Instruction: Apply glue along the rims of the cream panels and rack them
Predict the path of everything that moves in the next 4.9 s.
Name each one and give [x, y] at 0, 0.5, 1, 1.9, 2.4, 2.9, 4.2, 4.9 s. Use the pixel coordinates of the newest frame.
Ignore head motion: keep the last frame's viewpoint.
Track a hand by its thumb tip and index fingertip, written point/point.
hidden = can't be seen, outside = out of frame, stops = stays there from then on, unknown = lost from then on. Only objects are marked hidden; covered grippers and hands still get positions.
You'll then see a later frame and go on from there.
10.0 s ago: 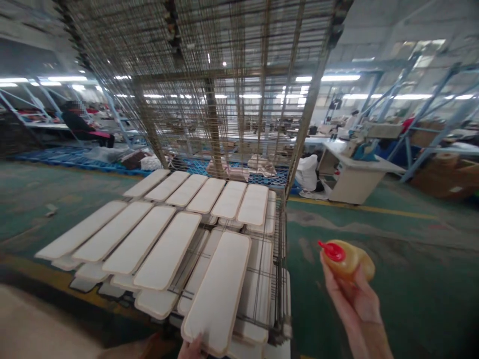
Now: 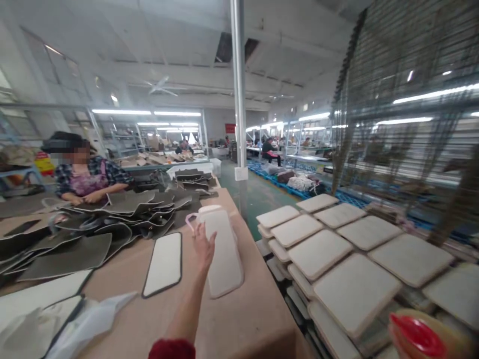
glue bottle with red nozzle: hidden hidden [330, 237] [412, 231] [463, 264] [456, 263] [429, 261] [425, 267]
cream rounded panel: [222, 251] [222, 252] [228, 246] [264, 251] [279, 261] [273, 266] [268, 266] [266, 263]
left hand: [213, 233]/[204, 223] [211, 225]/[208, 215] [217, 224]/[208, 214] [305, 251]/[322, 256] [338, 275]/[356, 290] [332, 284]/[355, 297] [313, 247]/[327, 254] [307, 241]/[318, 245]

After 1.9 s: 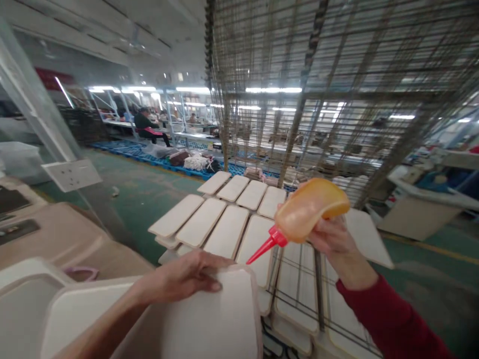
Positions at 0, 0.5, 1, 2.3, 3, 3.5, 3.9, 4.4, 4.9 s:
glue bottle with red nozzle: [307, 211] [340, 231] [343, 237] [321, 236] [320, 243] [317, 240] [312, 232] [304, 227] [298, 227]
cream rounded panel: [161, 321] [189, 341] outside outside [168, 358] [175, 341] [183, 327] [192, 313] [196, 312]
left hand: [224, 289]/[243, 275] [276, 324]/[290, 314] [277, 355]/[288, 317] [234, 290]/[247, 270] [223, 275]/[235, 259] [208, 263]/[221, 246] [200, 254]/[210, 234] [199, 251]/[202, 232] [194, 251]/[196, 231]
right hand: [308, 219]/[310, 198] [348, 242]/[338, 213] [359, 251]/[328, 212] [333, 249]/[313, 208] [335, 257]/[307, 213] [329, 252]/[305, 211] [314, 240]/[317, 215] [304, 232]/[311, 210] [299, 231]/[302, 213]

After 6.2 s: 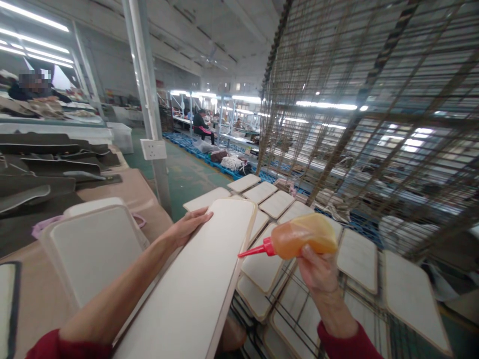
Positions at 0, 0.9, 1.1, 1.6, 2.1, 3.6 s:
glue bottle with red nozzle: [301, 237] [299, 243] [297, 244] [296, 243] [295, 248] [292, 253]
cream rounded panel: [197, 281] [204, 274] [203, 272] [206, 267] [206, 260] [200, 240]
left hand: [217, 217]/[221, 210] [218, 209]/[222, 204] [217, 207]/[220, 202] [218, 203]/[220, 199] [215, 200]/[217, 197] [195, 198]/[198, 196]
right hand: [301, 242]/[307, 223] [299, 249]/[301, 237] [297, 250]/[298, 237] [295, 250]/[296, 235] [294, 256]/[296, 239] [291, 261]/[293, 245]

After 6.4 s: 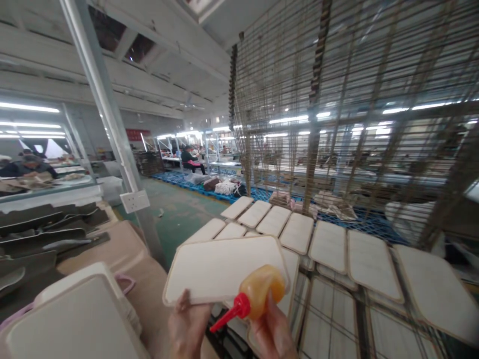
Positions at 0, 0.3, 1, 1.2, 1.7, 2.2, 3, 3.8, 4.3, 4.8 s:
glue bottle with red nozzle: [260, 291] [262, 291] [282, 306] [322, 257] [320, 236] [326, 245] [328, 262] [327, 269] [329, 265] [325, 264]
cream rounded panel: [225, 269] [233, 265] [208, 276] [199, 284] [193, 304] [186, 314] [180, 313] [176, 310] [178, 308] [193, 307]
right hand: [270, 291]/[261, 286] [270, 293]/[265, 287] [291, 300]/[283, 292] [328, 264]/[327, 253] [321, 244]/[325, 225] [327, 255]/[327, 227] [331, 275]/[326, 234] [329, 283]/[327, 240] [325, 273]/[328, 245] [320, 269]/[333, 249]

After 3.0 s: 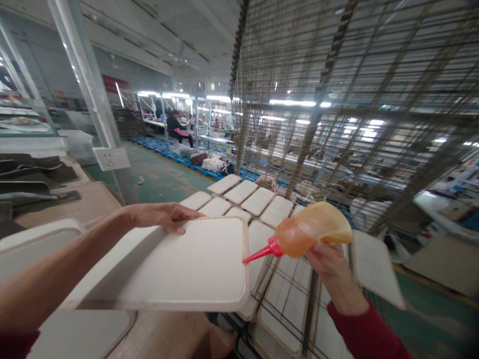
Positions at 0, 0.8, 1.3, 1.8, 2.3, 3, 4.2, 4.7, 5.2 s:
glue bottle with red nozzle: [310, 229] [308, 235] [308, 233] [304, 233] [296, 230] [278, 232] [264, 241] [261, 246] [257, 252]
cream rounded panel: [166, 263] [162, 261] [164, 261] [178, 261] [182, 263] [179, 267] [181, 268] [185, 257] [186, 250]
left hand: [186, 235]/[211, 225] [180, 233]/[203, 224] [177, 229]/[201, 218] [182, 232]/[201, 215] [185, 236]/[202, 217] [182, 235]/[197, 217] [184, 224]/[194, 214] [186, 219]/[194, 210] [185, 216]/[193, 209]
right hand: [312, 238]/[311, 208] [308, 244]/[311, 213] [304, 238]/[310, 218] [300, 236]/[314, 222] [293, 233]/[307, 219] [277, 235]/[284, 223] [261, 244]/[267, 236] [258, 250]/[263, 241] [255, 258]/[262, 243]

